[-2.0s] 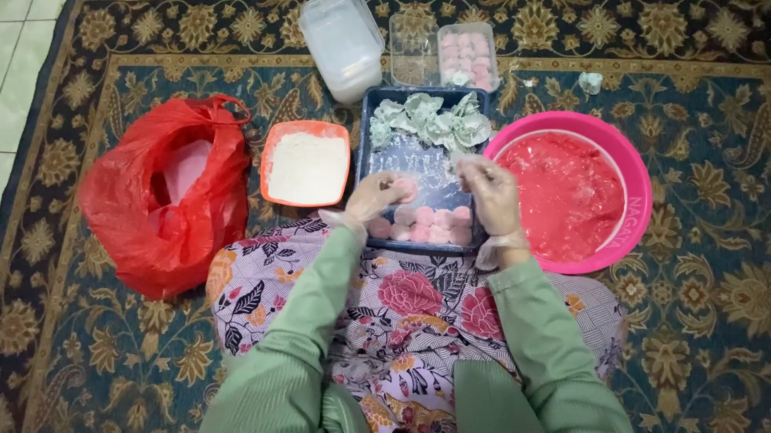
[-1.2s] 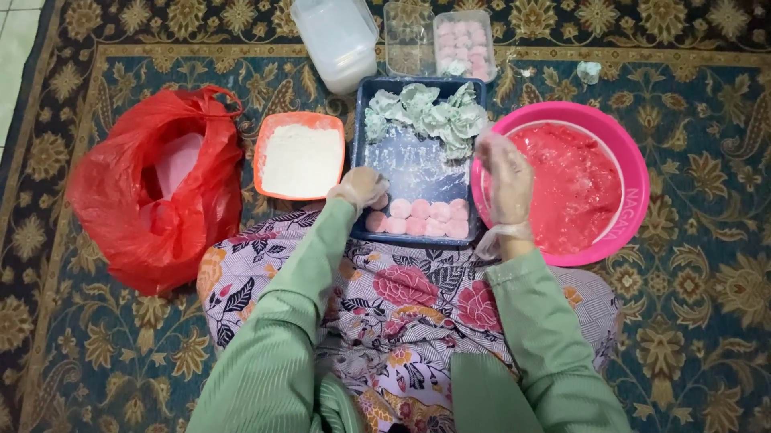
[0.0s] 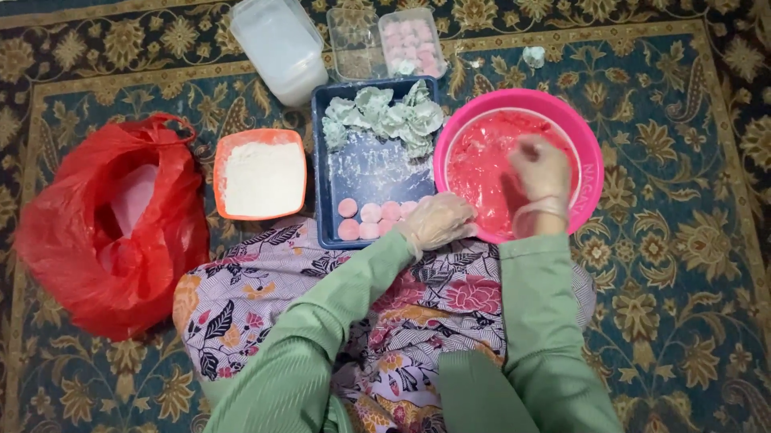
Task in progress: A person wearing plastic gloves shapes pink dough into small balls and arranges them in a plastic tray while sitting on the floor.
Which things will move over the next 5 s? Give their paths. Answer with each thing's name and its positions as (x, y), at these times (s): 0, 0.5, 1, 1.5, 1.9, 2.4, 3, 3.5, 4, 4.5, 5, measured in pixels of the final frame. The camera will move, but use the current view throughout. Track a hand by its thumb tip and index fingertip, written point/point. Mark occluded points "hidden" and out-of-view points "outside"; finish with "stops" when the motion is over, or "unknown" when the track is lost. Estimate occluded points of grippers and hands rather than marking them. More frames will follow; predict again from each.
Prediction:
piece of reddish-pink dough: hidden hidden hidden (485, 158) (459, 143) (448, 136) (431, 149) (426, 160) (422, 155) (401, 156) (408, 164)
left hand: (477, 232)/(468, 222) (473, 229)/(473, 215) (474, 232)/(474, 215) (487, 181)/(495, 158) (471, 148)/(461, 143) (457, 137)/(450, 141) (427, 136)/(431, 136) (437, 154)/(428, 156) (399, 145)/(412, 147) (391, 145)/(401, 153) (406, 149)/(411, 162)
right hand: (503, 158)/(512, 142) (465, 192)/(460, 163) (478, 188)/(481, 173) (482, 161)/(481, 148) (483, 161)/(485, 136) (450, 183)/(455, 182) (468, 137)/(464, 128) (433, 156)/(438, 145) (463, 137)/(454, 126) (408, 165)/(425, 138) (410, 170)/(413, 159)

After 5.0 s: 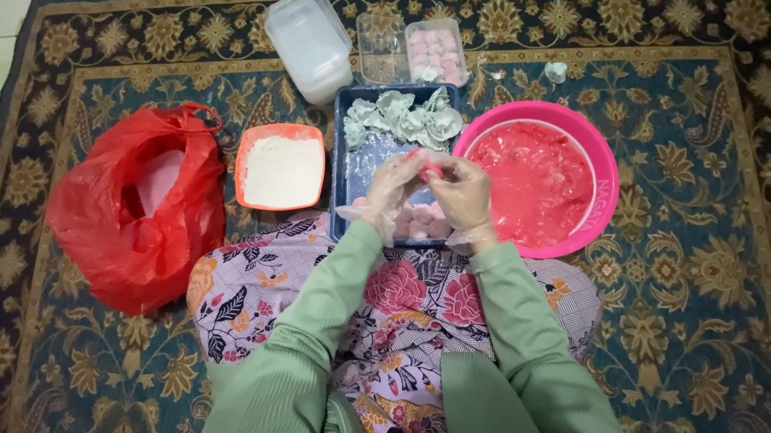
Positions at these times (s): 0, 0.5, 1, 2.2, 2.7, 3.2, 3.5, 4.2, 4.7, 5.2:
piece of reddish-pink dough: (425, 166) (410, 153) (416, 166) (412, 158) (416, 168) (417, 171) (415, 158) (418, 168) (419, 169) (415, 158)
left hand: (424, 150)/(428, 164) (382, 141)/(390, 142) (417, 156)/(421, 164) (387, 145)/(401, 152) (414, 172)/(419, 161) (407, 151)/(409, 162) (381, 145)/(383, 149) (410, 158)/(420, 162) (402, 151)/(406, 162) (385, 150)/(396, 157)
right hand: (427, 172)/(430, 161) (437, 158)/(438, 154) (418, 170)/(437, 138) (436, 164)/(446, 138) (410, 181)/(422, 141) (422, 173)/(417, 160) (444, 158)/(447, 147) (405, 189)/(424, 144) (418, 167)/(425, 166) (445, 151)/(446, 144)

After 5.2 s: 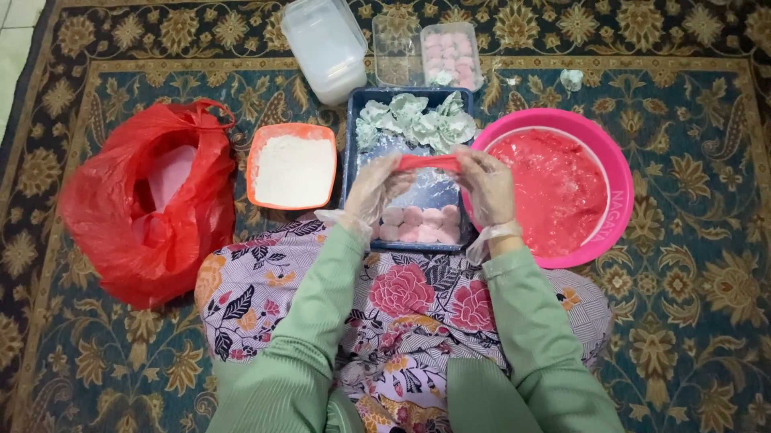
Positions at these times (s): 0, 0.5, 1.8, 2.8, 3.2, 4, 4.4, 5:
piece of reddish-pink dough: (429, 162) (429, 169) hidden (438, 161) (440, 157) (438, 176) (432, 165) (435, 177)
left hand: (399, 153)/(409, 160) (417, 170)/(424, 164) (427, 162)/(441, 168) (405, 155)/(409, 161) (424, 162)/(428, 161) (430, 164)/(433, 177) (404, 159)/(405, 159) (432, 170)/(438, 176)
right hand: (459, 156)/(461, 149) (429, 180)/(446, 142) (429, 179)/(429, 167) (462, 162)/(472, 155) (461, 155)/(465, 134) (423, 182)/(429, 165) (450, 165)/(463, 159) (428, 174)/(429, 163)

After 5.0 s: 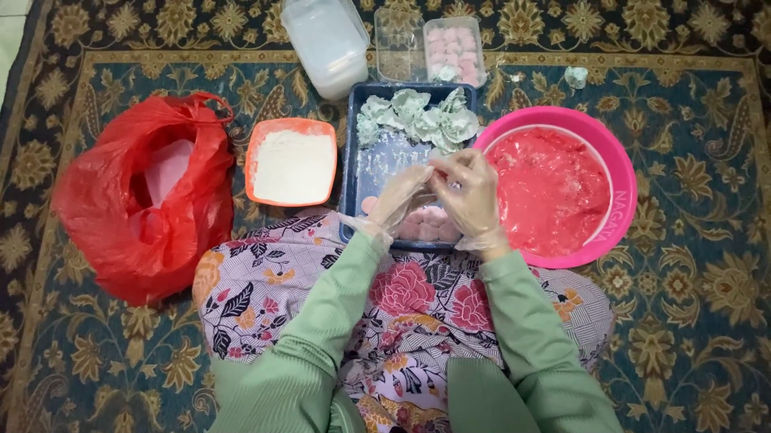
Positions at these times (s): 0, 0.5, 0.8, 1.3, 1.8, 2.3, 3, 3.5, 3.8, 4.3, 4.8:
piece of reddish-pink dough: (437, 176) (439, 180) (430, 178) (432, 169) (433, 173) (433, 177) (434, 162) (440, 171) (435, 174) (439, 166) (439, 154)
left hand: (435, 168)/(440, 174) (443, 173)/(436, 184) (430, 171)/(432, 178) (406, 164)/(408, 164) (434, 170)/(439, 171) (433, 167)/(431, 179) (402, 154)/(405, 159) (435, 167)/(443, 164) (436, 166)/(437, 179) (419, 156)/(426, 161) (411, 160)/(434, 161)
right hand: (431, 172)/(432, 161) (426, 176)/(423, 165) (427, 184)/(428, 172) (454, 161)/(459, 154) (429, 177)/(428, 168) (425, 186)/(425, 171) (457, 160)/(468, 152) (430, 174)/(430, 158) (423, 193)/(432, 160) (450, 166)/(462, 158) (462, 156)/(471, 131)

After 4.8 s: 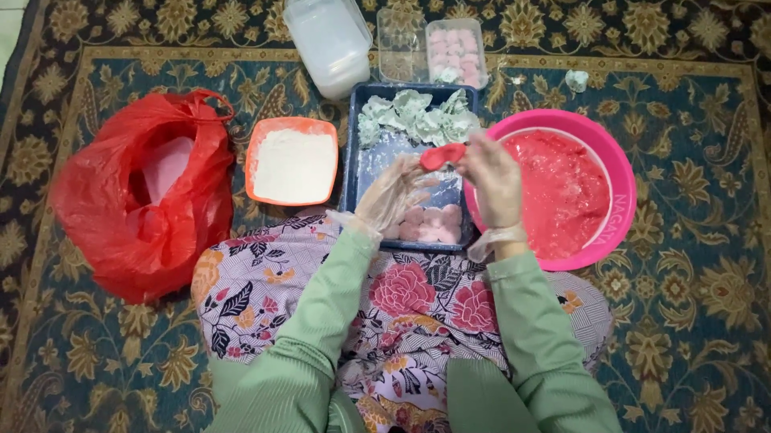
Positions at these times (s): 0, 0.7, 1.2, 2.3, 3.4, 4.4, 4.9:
piece of reddish-pink dough: (442, 155) (436, 175) (438, 164) (430, 175) (435, 175) (440, 161) (435, 175)
left hand: (414, 161)/(436, 163) (437, 164)/(436, 175) (402, 158)/(406, 160) (429, 165)/(429, 172) (425, 171)/(437, 170) (416, 167)/(419, 168) (433, 166)/(437, 172)
right hand: (465, 158)/(474, 133) (428, 181)/(434, 164) (469, 162)/(478, 155) (421, 182)/(432, 168) (425, 190)/(442, 147) (469, 163)/(475, 136) (431, 187)/(452, 148)

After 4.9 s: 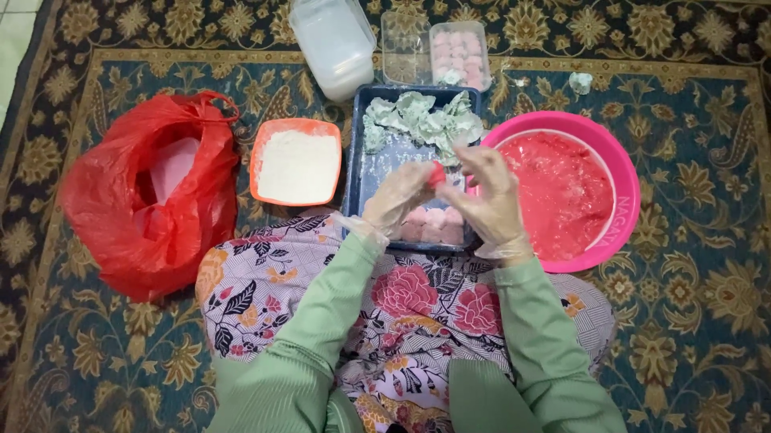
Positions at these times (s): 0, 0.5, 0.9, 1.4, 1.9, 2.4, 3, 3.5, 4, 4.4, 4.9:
piece of reddish-pink dough: (436, 174) (442, 176) (451, 166) (431, 169) (442, 175) (445, 158) (438, 171) (440, 169) (440, 155) (431, 167) (443, 170)
left hand: (434, 166)/(439, 172) (431, 163)/(434, 173) (417, 167)/(424, 167) (419, 159)/(436, 165) (431, 166)/(434, 169) (409, 155)/(419, 157) (428, 165)/(442, 167) (424, 154)/(426, 161) (410, 155)/(420, 156) (419, 154)/(430, 162) (428, 158)/(431, 166)
right hand: (433, 186)/(453, 148) (452, 174)/(454, 162) (474, 155)/(484, 149) (433, 174)/(452, 142) (448, 175)/(453, 165) (474, 156)/(486, 143) (431, 189)/(453, 145) (459, 170)/(462, 160) (474, 150)/(476, 129) (438, 180)/(459, 141) (454, 173)/(467, 162)

